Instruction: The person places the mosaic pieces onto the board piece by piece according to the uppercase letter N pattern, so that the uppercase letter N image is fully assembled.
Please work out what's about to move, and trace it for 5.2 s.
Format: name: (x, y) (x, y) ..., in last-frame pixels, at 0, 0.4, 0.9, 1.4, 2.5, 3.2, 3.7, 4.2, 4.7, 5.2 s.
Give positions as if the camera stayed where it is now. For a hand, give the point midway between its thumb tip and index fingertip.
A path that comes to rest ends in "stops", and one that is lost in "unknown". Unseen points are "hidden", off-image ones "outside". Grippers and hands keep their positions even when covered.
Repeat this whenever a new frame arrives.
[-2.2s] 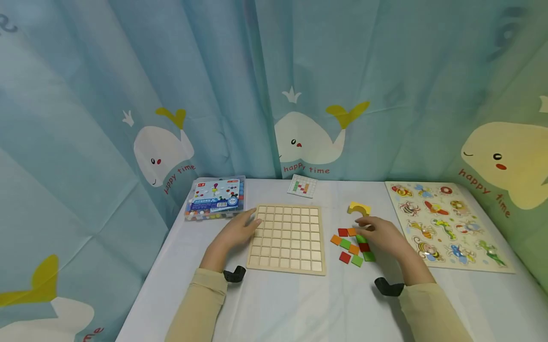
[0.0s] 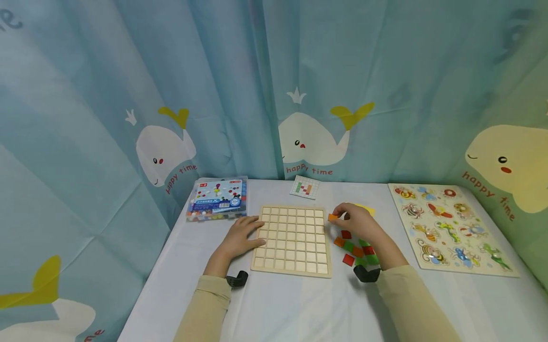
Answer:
orange square tile: (333, 218) (313, 220) (302, 225) stops
right hand: (342, 220) (323, 222) (311, 227) (310, 228) (321, 222) (366, 231) (370, 247) stops

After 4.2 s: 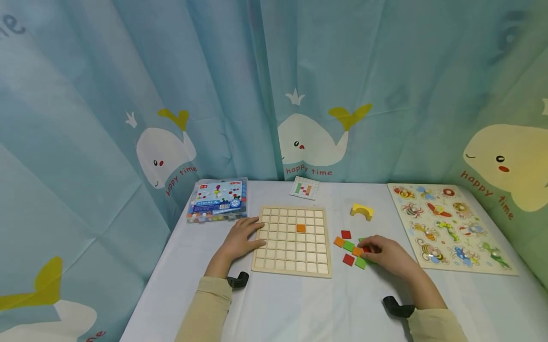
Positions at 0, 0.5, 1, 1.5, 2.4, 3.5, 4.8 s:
orange square tile: (358, 252) (358, 250) (358, 249) (358, 247) (338, 231) (302, 235) (301, 236)
right hand: (370, 251) (369, 251) (368, 250) (368, 250) (350, 234) (313, 235) (312, 237)

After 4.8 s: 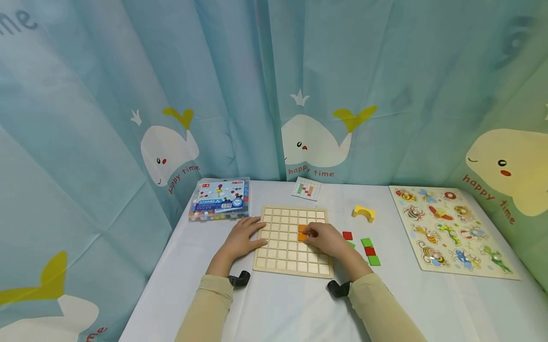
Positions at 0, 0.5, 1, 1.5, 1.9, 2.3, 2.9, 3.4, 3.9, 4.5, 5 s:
orange square tile: (340, 243) (340, 243) (340, 243) (340, 243) (340, 243) (340, 243) (340, 244) (341, 243) (341, 239) (330, 234) (310, 240)
right hand: (314, 238) (314, 238) (326, 231) (349, 231) (353, 239) (353, 243) (351, 244) (352, 245) (354, 241) (342, 236) (324, 242)

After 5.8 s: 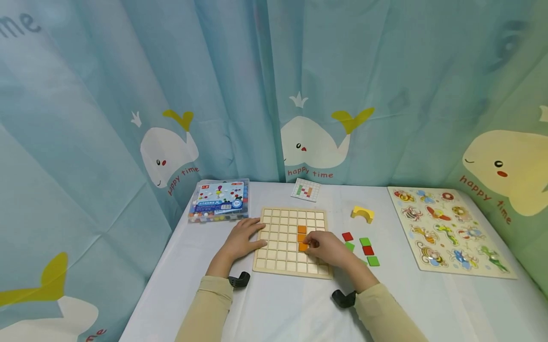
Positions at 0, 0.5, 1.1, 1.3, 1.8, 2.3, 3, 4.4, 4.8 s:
right hand: (315, 249) (314, 249) (314, 249) (314, 249) (337, 239) (361, 233) (362, 236) (361, 235) (355, 234)

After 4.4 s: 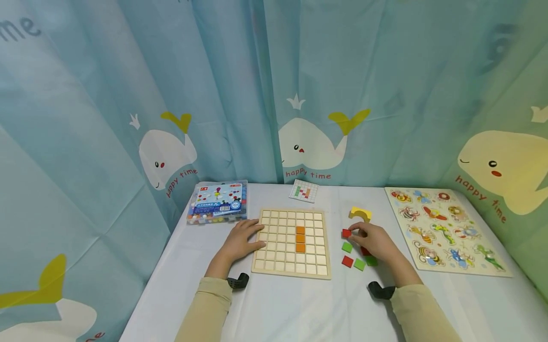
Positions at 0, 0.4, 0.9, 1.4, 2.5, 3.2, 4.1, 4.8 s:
red square tile: (346, 233) (341, 232) (327, 237) (312, 246) (301, 257) stops
right hand: (359, 235) (353, 235) (340, 240) (325, 249) (314, 260) stops

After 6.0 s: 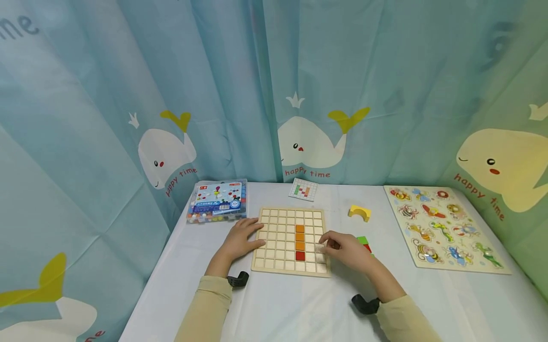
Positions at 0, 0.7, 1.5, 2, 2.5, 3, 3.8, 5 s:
red square tile: (367, 248) (367, 248) (365, 248) (365, 248) (364, 246) (364, 245) (360, 239) (308, 240)
right hand: (331, 248) (373, 242) (378, 249) (377, 248) (377, 246) (377, 247) (373, 242) (322, 243)

